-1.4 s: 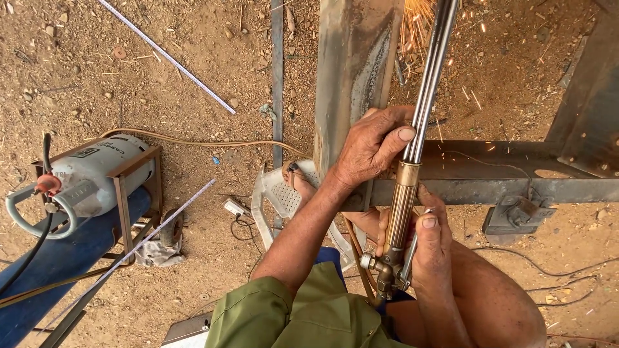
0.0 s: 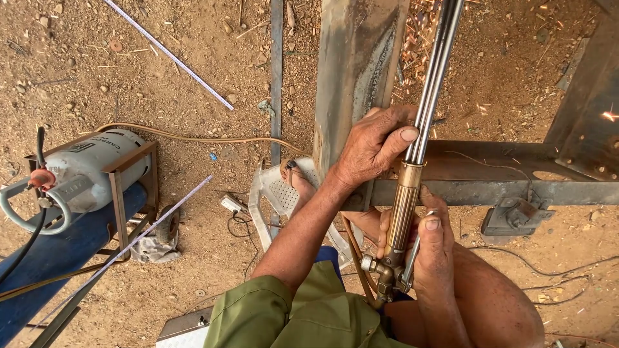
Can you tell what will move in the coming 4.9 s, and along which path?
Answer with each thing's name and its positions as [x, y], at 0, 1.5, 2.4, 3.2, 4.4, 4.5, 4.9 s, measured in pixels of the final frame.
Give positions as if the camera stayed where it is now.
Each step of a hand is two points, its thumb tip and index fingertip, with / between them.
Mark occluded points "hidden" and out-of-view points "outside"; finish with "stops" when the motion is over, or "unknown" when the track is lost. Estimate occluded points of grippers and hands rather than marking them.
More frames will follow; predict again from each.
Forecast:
left hand: [412, 135]/[422, 112] [409, 133]/[419, 113] [409, 134]/[420, 114] [409, 135]/[418, 113] [407, 137]/[414, 115] [404, 145]/[412, 118] [393, 168]/[399, 134]

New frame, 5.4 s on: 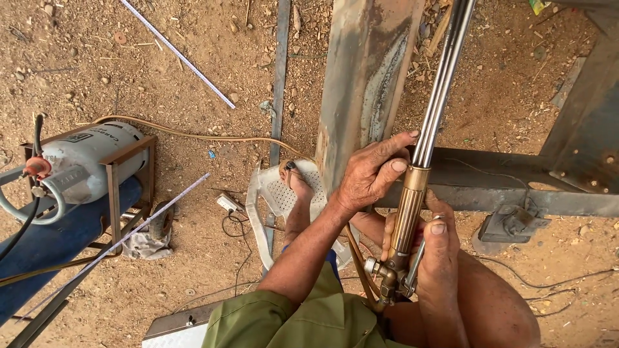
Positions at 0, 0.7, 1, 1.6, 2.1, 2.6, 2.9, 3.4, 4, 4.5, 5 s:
right hand: [436, 225]/[424, 198] [429, 223]/[422, 200] [427, 221]/[419, 196] [425, 221]/[417, 195] [424, 221]/[418, 196] [423, 222]/[419, 196] [424, 221]/[418, 195] [424, 220]/[418, 195] [422, 221]/[416, 197] stops

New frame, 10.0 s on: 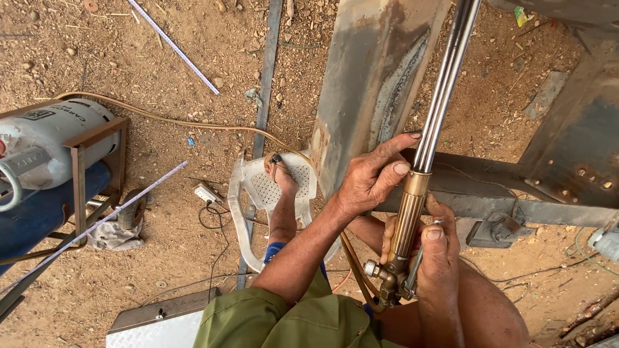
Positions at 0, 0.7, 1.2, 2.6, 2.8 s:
gas cutting torch with brass handle: [418, 178] [417, 178] [487, 219] [540, 252] [536, 237]
left hand: [404, 167]/[410, 135] [402, 168]/[409, 136] [418, 194]/[428, 177] [421, 205]/[412, 194] [421, 202]/[415, 192]
right hand: [431, 230]/[425, 206] [431, 232]/[426, 206] [521, 302]/[435, 258] [535, 296]/[485, 281] [543, 283]/[490, 270]

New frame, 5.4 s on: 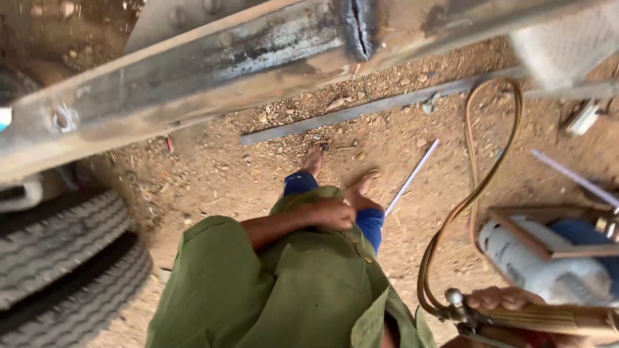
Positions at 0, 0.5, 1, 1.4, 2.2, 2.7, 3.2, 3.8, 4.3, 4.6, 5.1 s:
gas cutting torch with brass handle: hidden hidden [346, 306] [278, 201] [290, 188] [291, 184] [292, 182] stops
left hand: [354, 226]/[350, 222] [321, 217]/[322, 211] [333, 266]/[342, 252] [274, 211]/[276, 196] [278, 216]/[286, 197] [280, 213]/[286, 193] [283, 212]/[294, 190] [282, 211]/[291, 190] [283, 212]/[294, 193] stops

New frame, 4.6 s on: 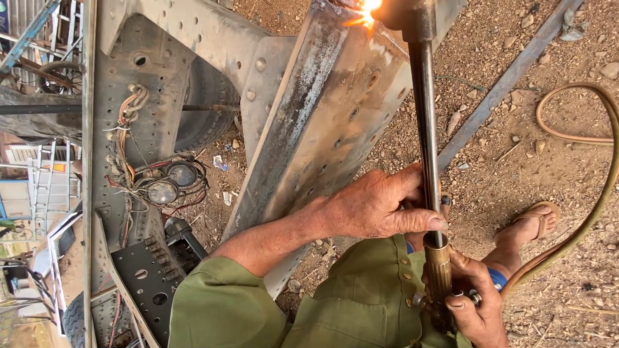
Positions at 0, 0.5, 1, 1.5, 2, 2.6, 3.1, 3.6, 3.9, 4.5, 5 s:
left hand: [436, 225]/[434, 202] [438, 227]/[439, 205] [438, 226]/[443, 202] [439, 225]/[447, 197] [438, 225]/[444, 194] [437, 225]/[440, 193] [436, 222]/[438, 189] [436, 222]/[441, 187] [436, 223]/[438, 191] [440, 225]/[434, 199] [440, 225]/[434, 198]

